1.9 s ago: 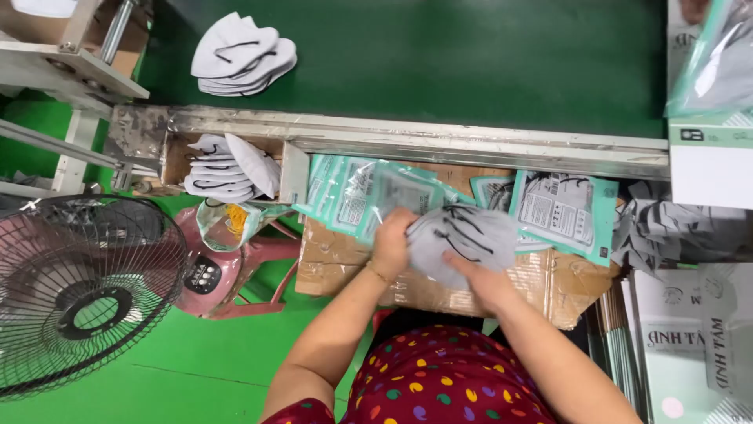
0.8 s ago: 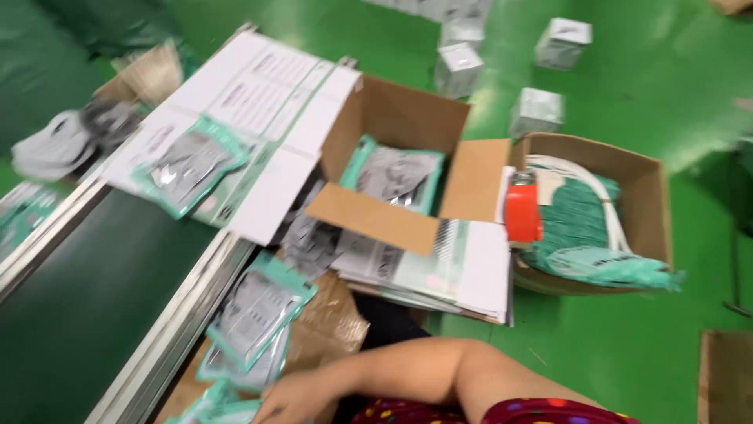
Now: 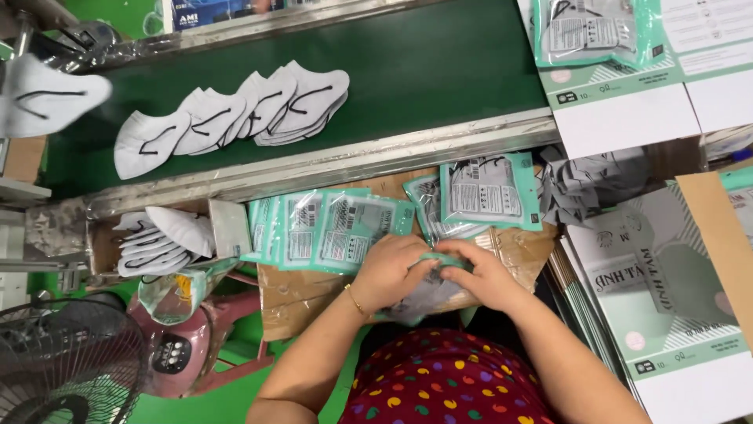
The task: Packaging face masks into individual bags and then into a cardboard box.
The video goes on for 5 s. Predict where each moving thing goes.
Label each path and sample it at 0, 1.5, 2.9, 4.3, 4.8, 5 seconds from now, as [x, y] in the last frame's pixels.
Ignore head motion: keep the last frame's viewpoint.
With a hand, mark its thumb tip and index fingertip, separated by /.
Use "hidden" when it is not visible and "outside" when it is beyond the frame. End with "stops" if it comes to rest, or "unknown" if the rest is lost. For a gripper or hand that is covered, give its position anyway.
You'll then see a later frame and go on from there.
teal and clear mask bag: [424, 289] [442, 266] outside hidden hidden hidden
filled teal mask packet: [488, 192] [446, 254] outside hidden hidden hidden
filled teal mask packet: [433, 210] [441, 277] outside hidden hidden hidden
filled teal mask packet: [594, 26] [594, 26] [594, 26] outside outside outside
white and green cardboard mask box: [700, 259] [700, 259] outside [748, 266] outside outside
left hand: [432, 263]/[431, 258] [410, 282]/[416, 227] [690, 258]/[726, 251] outside [744, 237]/outside [741, 256]/outside
right hand: [445, 270]/[440, 259] [469, 279]/[497, 223] [738, 270]/outside [732, 236]/outside outside outside

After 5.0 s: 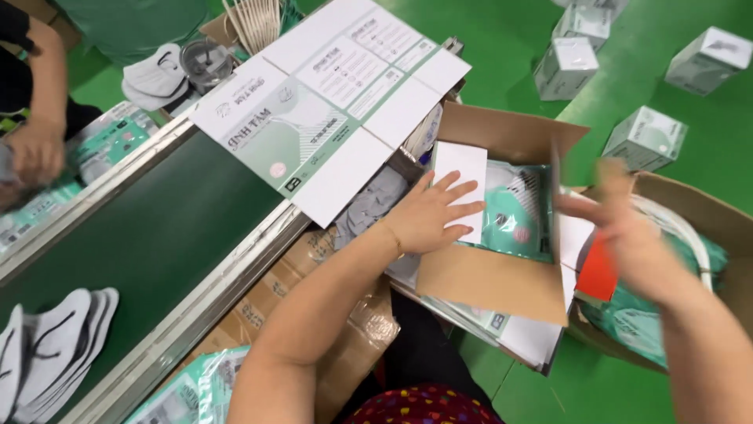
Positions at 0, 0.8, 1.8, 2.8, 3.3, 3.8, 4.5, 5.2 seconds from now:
white and green cardboard mask box: [500, 220] [501, 207] [518, 226] [512, 213] [512, 213] [512, 213] [512, 213] [525, 225]
red packing tape dispenser: [597, 269] [597, 269] [580, 199] hidden hidden hidden [581, 211] [582, 210]
gray mask fabric scrap: hidden hidden hidden hidden [367, 234] [427, 237] [494, 258] [499, 210]
left hand: [464, 231]/[481, 204] [463, 214]/[454, 170] [492, 183]/[489, 173] [372, 219]/[366, 209] [355, 224]/[355, 219] [403, 280]/[406, 276] [465, 279]/[468, 272] [508, 256]/[480, 164]
right hand: [591, 233]/[580, 191] [553, 218]/[553, 192] [629, 191]/[586, 180] unknown

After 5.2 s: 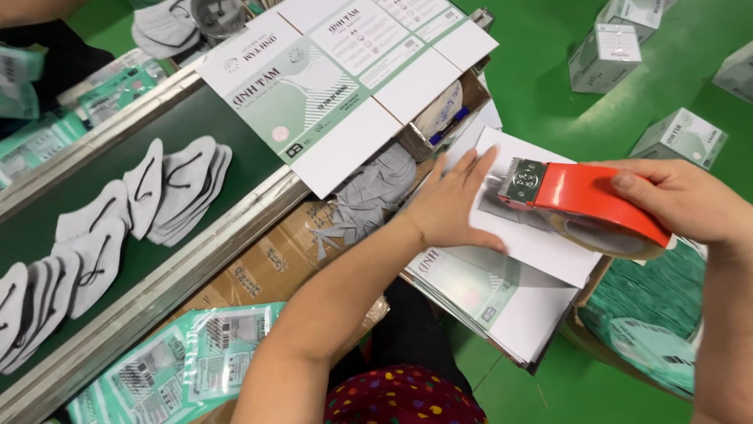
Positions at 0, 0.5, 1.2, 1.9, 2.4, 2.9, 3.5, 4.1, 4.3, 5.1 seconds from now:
white and green cardboard mask box: [529, 214] [536, 203] [701, 67] [623, 127] stops
red packing tape dispenser: [588, 206] [630, 314] [628, 240] [535, 269] [557, 269] [741, 214] [640, 181] [721, 130] [713, 140] [643, 190]
gray mask fabric scrap: [504, 198] [516, 200] [715, 62] hidden hidden hidden hidden hidden hidden hidden
white and green cardboard mask box: hidden hidden [490, 247] [496, 234] [512, 218] [581, 287] [530, 207] [534, 228] [534, 228] [526, 236]
left hand: [507, 246]/[489, 148] [491, 216]/[474, 154] [435, 204]/[420, 182] [429, 213]/[407, 202] [445, 242]/[455, 219] [517, 388]/[538, 329] [454, 242]/[491, 202] [465, 220]/[455, 156] [462, 218]/[474, 185] [532, 189]/[546, 194]
right hand: [617, 181]/[595, 175] [653, 280]/[630, 282] [618, 267]/[627, 244] [508, 296]/[527, 262] [538, 297]/[571, 269] [725, 222]/[737, 173] [585, 208]/[604, 180] outside outside/[737, 120] [740, 167]/[670, 168]

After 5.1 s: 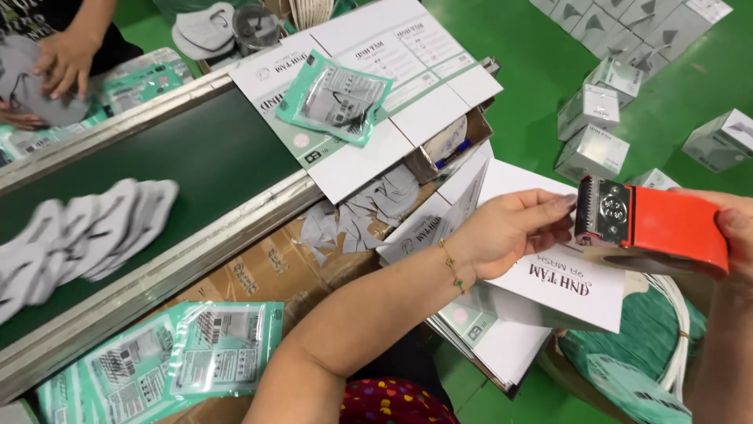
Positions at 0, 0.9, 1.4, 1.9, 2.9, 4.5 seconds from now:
red packing tape dispenser: [647, 226] [620, 225] [621, 229] [683, 353] [597, 304] hidden
white and green cardboard mask box: [547, 253] [547, 253] [564, 244] [565, 240] [549, 221] [454, 246]
left hand: [559, 205]/[570, 211] [444, 185]/[429, 169] [521, 259]/[533, 171] [506, 251]/[527, 213] [460, 211]/[464, 174] [249, 200]/[205, 163]
right hand: [733, 210]/[672, 209] [674, 189]/[627, 194] [673, 198]/[635, 196] [749, 335]/[725, 329] [507, 307]/[503, 311] [429, 329]/[431, 313]

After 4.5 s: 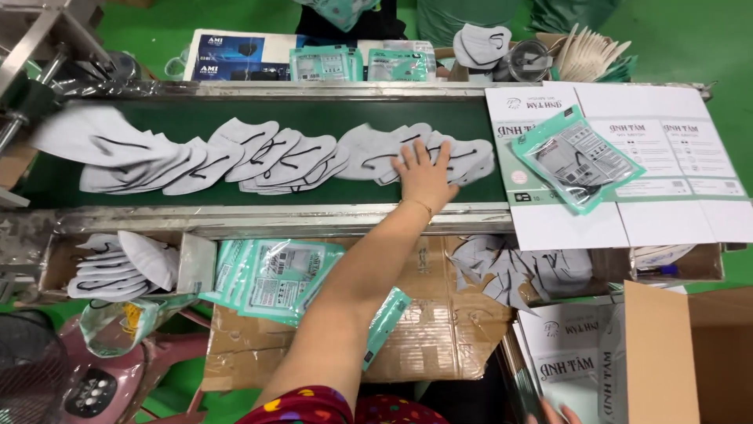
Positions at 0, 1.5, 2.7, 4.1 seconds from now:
stack of gray face masks: [406, 155] [453, 315] [402, 339] [413, 318]
teal and clear mask bag: [379, 320] [364, 289] [405, 329] [418, 314]
left hand: [458, 191]/[446, 143] [393, 319]/[392, 301] [416, 292]/[414, 293] [389, 281]/[391, 265]
right hand: [530, 409]/[543, 396] [448, 338]/[452, 313] [428, 339]/[420, 325] [458, 308]/[455, 310]

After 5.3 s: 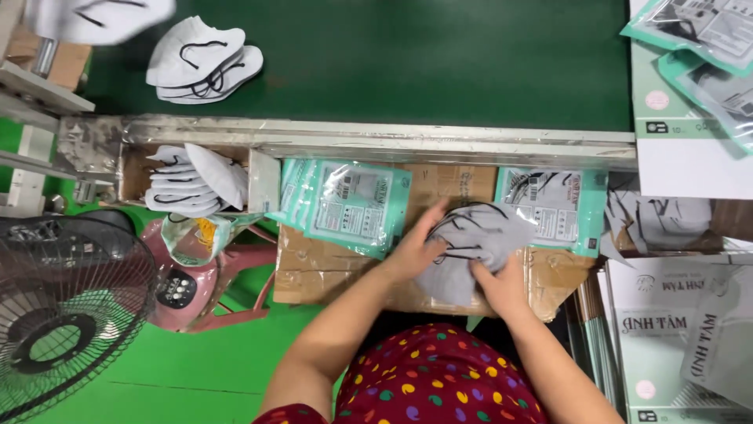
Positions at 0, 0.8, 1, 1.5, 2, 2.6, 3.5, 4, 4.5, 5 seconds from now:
stack of gray face masks: [471, 247] [472, 272] [464, 278] [482, 254] [436, 296] [437, 294] [453, 274] [566, 221] [561, 212] [561, 212]
teal and clear mask bag: [359, 206] [354, 203] [351, 206] [410, 238] [435, 285] [441, 288] [456, 270] [576, 224] [569, 218] [569, 218]
stack of gray face masks: [206, 65] [206, 65] [206, 65] [206, 65] [206, 65] [206, 65] [206, 65] [360, 74] [480, 269] [458, 265]
left hand: [452, 243]/[446, 204] [387, 216]/[388, 203] [383, 212]/[380, 210] [446, 249]/[440, 245] [458, 263]/[460, 257] [458, 263]/[453, 257] [440, 232]/[440, 215] [368, 96]/[378, 64] [445, 291]/[455, 236] [440, 293]/[447, 220]
right hand: [473, 264]/[480, 242] [466, 288]/[457, 267] [470, 283]/[473, 268] [450, 277]/[456, 254] [445, 301]/[447, 288] [462, 276]/[459, 256] [503, 263]/[500, 264] [595, 252]/[633, 243] [474, 292]/[476, 269] [479, 260]/[484, 232]

